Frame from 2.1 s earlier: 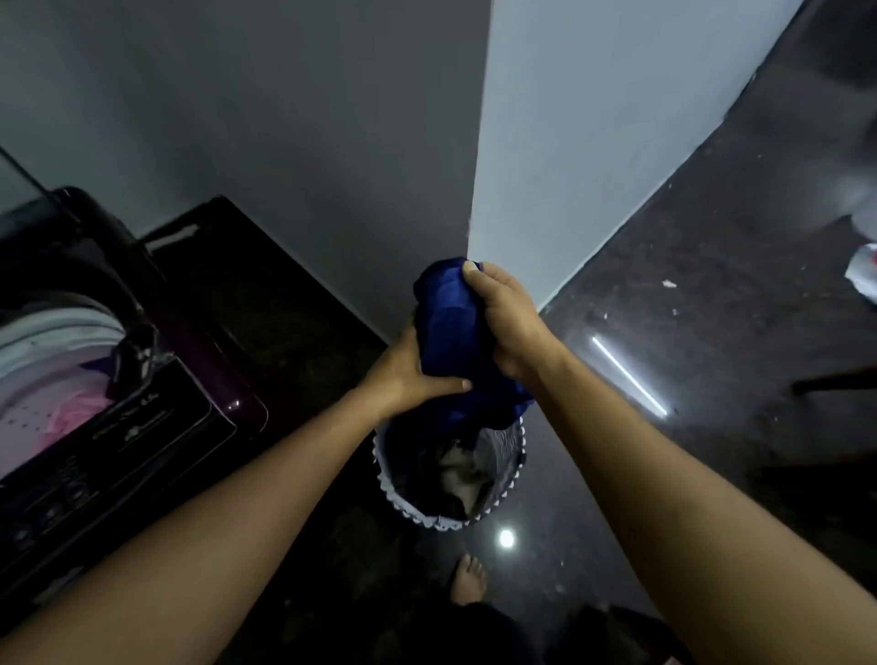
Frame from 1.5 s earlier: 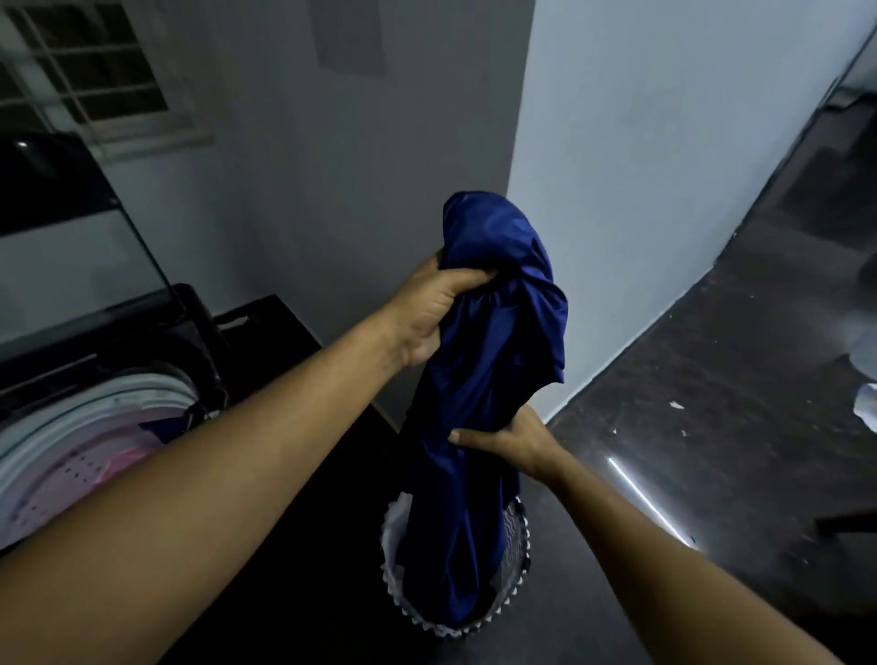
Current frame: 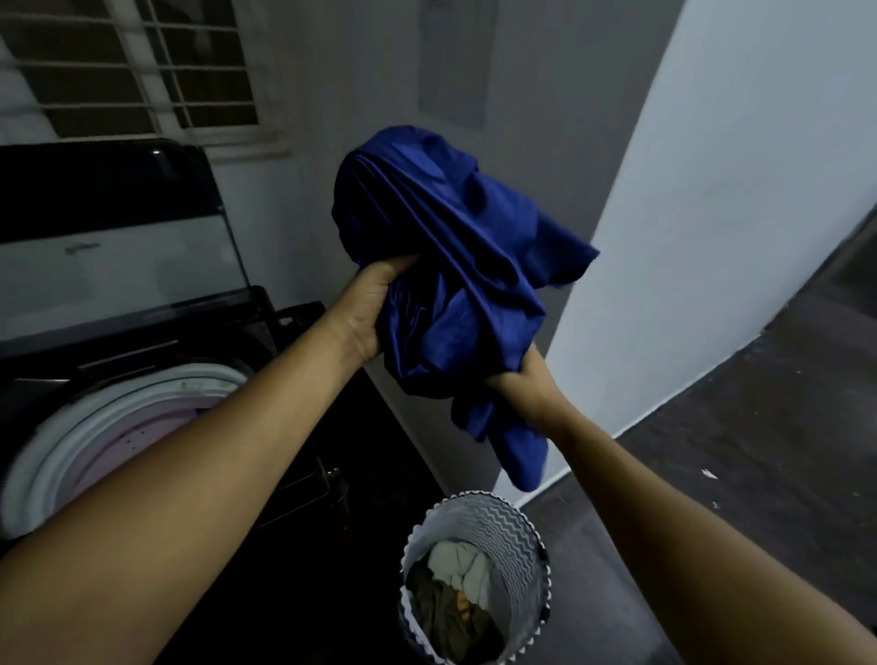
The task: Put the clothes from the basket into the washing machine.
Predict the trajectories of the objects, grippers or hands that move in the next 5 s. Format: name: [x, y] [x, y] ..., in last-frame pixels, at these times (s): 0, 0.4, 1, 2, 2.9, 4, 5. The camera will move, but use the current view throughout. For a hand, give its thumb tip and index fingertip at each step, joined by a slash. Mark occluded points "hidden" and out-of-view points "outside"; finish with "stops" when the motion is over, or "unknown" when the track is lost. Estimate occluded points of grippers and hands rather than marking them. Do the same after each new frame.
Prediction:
blue satin garment: [449, 274] [197, 250] [85, 385] [109, 480] stops
khaki brown garment: [449, 621] [449, 621] [449, 621] [449, 621] [449, 621] [457, 604] [403, 355]
left hand: [430, 259]/[444, 258] [172, 264]/[170, 239] [73, 405]/[72, 379] [154, 367]/[157, 343] [493, 518]/[491, 509] [463, 564]/[470, 580] [395, 369]/[400, 332]
right hand: [474, 372]/[494, 329] [354, 278]/[330, 268] [185, 359]/[191, 337] [220, 361]/[235, 351] [515, 532]/[519, 530] [453, 631]/[464, 615] [402, 318]/[395, 307]

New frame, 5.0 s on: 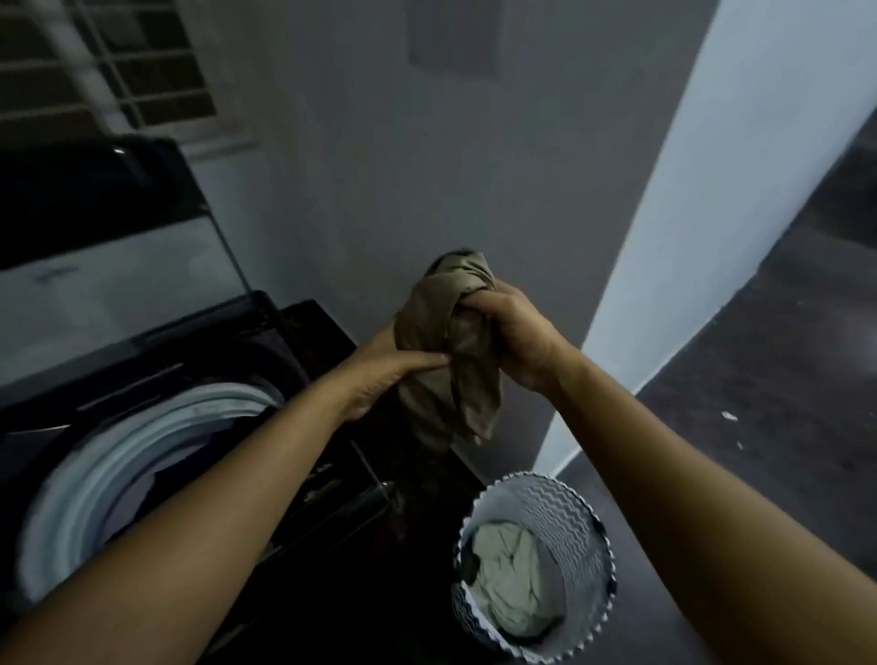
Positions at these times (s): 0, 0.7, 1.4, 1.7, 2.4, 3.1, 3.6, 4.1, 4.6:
khaki brown garment: [449, 343] [142, 381] [176, 461] [186, 451] [186, 451] hidden hidden hidden hidden
off-white ribbed garment: [513, 576] [513, 576] [513, 576] [513, 576] [513, 576] [513, 576] [511, 566] [512, 562] [543, 527]
left hand: [452, 360]/[445, 317] [37, 388]/[44, 357] [39, 461]/[39, 427] [87, 415]/[88, 390] [457, 350]/[456, 335] [523, 533]/[520, 529] [509, 570]/[501, 557] [508, 563]/[499, 553] [526, 515]/[528, 505]
right hand: [456, 302]/[442, 290] [170, 317]/[176, 319] [169, 400]/[170, 383] [175, 394]/[185, 380] [506, 364]/[506, 356] [551, 545]/[550, 537] [514, 552]/[540, 562] [531, 558]/[527, 558] [547, 493]/[543, 497]

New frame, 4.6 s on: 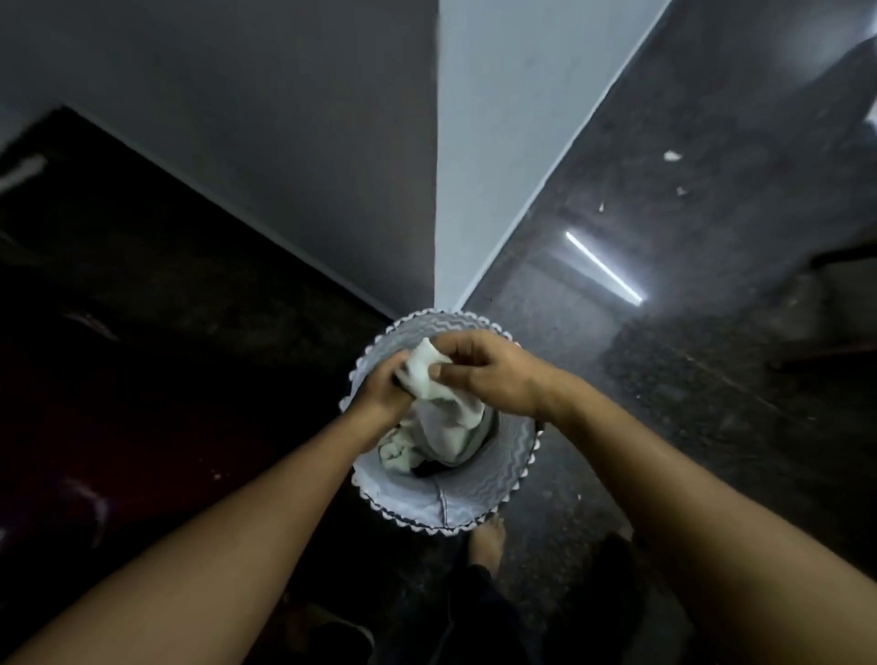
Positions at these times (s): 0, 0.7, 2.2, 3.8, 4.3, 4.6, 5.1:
off-white ribbed garment: [441, 404] hidden hidden hidden hidden hidden outside
right hand: [434, 368]/[429, 373] [527, 204]/[447, 130] unknown

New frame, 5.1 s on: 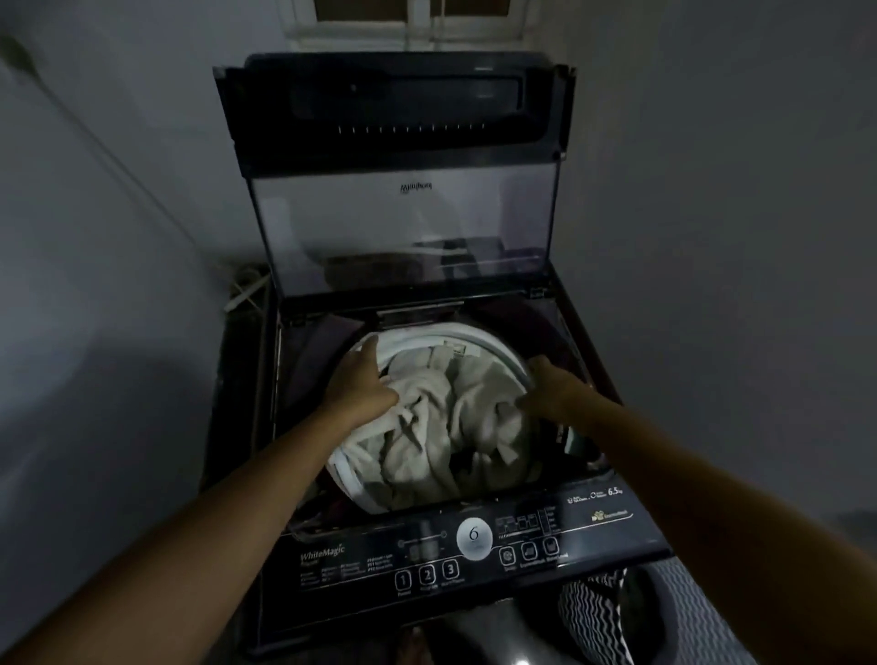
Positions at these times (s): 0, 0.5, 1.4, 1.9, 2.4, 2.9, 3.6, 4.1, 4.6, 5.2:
off-white ribbed garment: [441, 428] [436, 425] [475, 424] stops
dark olive printed garment: hidden hidden hidden [624, 607] [624, 607] [626, 600] [624, 623] [695, 614] outside outside
left hand: [401, 399]/[378, 339] [421, 445]/[420, 388] [457, 380]/[438, 354] [767, 428]/[736, 397] [750, 596]/[731, 582] [624, 595]/[611, 575] [640, 610]/[628, 617] [682, 635]/[678, 584] outside outside
right hand: [515, 401]/[531, 373] [472, 450]/[463, 405] [500, 388]/[496, 362] [776, 465]/[771, 445] [770, 631]/[765, 627] [650, 610]/[658, 609] [640, 625]/[636, 622] [736, 592]/[713, 589] outside outside

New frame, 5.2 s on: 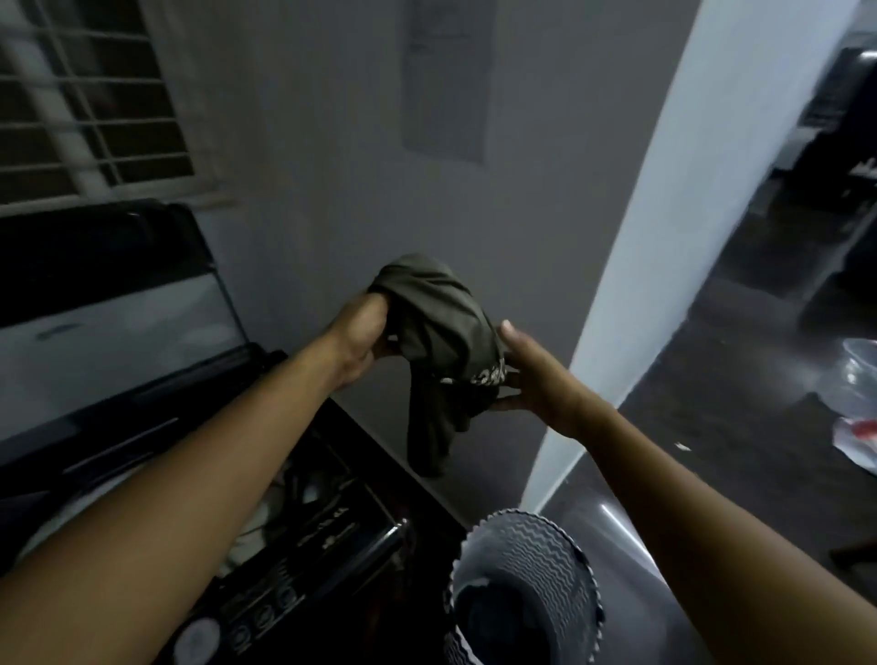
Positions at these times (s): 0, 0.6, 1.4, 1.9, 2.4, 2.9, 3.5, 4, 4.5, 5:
dark olive printed garment: [438, 350] [121, 395] [127, 511] [195, 516] stops
dark blue striped shirt: [496, 624] [496, 624] [496, 624] [496, 624] [496, 624] [496, 624] [499, 623] [524, 616] [554, 533] [590, 444]
left hand: [401, 277]/[425, 285] [46, 404]/[44, 398] [46, 505]/[53, 488] [217, 412]/[225, 403] [491, 415]/[491, 412] [522, 582]/[517, 575] [498, 620]/[484, 606] [504, 604]/[507, 605] [528, 549]/[523, 525] [552, 439]/[553, 430]
right hand: [496, 328]/[484, 337] [176, 316]/[185, 313] [199, 431]/[181, 430] [297, 398]/[285, 396] [539, 419]/[530, 420] [550, 579]/[549, 571] [504, 610]/[508, 622] [531, 608]/[527, 612] [551, 497]/[548, 506] [598, 359]/[581, 381]

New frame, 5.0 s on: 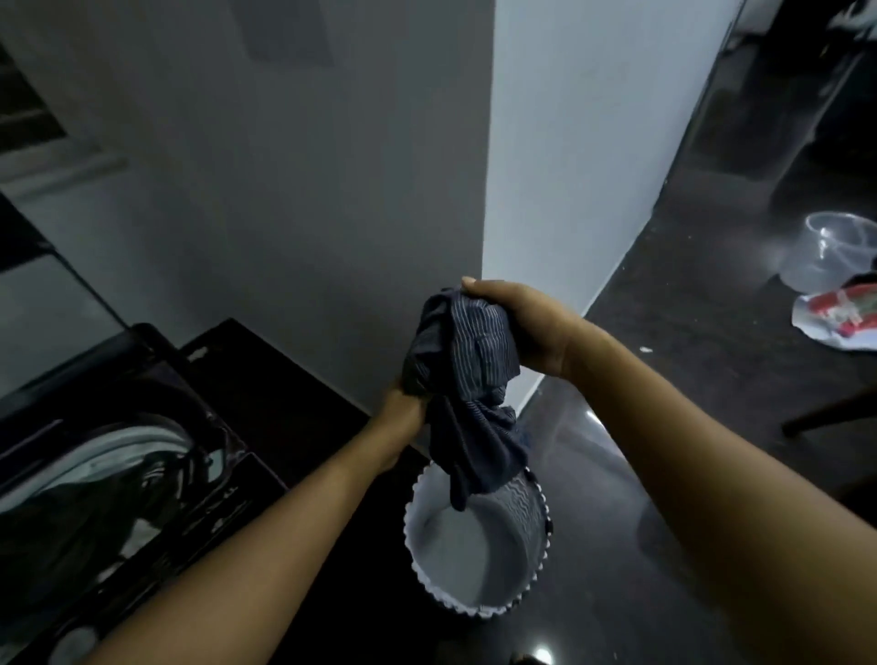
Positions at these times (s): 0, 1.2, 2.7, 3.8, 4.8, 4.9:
dark blue striped shirt: [469, 384] [441, 267] [202, 174] outside [106, 546] [100, 550]
left hand: [441, 382]/[446, 371] [391, 160]/[422, 176] [58, 148]/[100, 155] outside [59, 621]/[86, 582] [53, 628]/[78, 597]
right hand: [460, 289]/[451, 316] [528, 223]/[514, 218] [295, 150]/[269, 135] outside [150, 568]/[156, 557] [135, 563]/[153, 553]

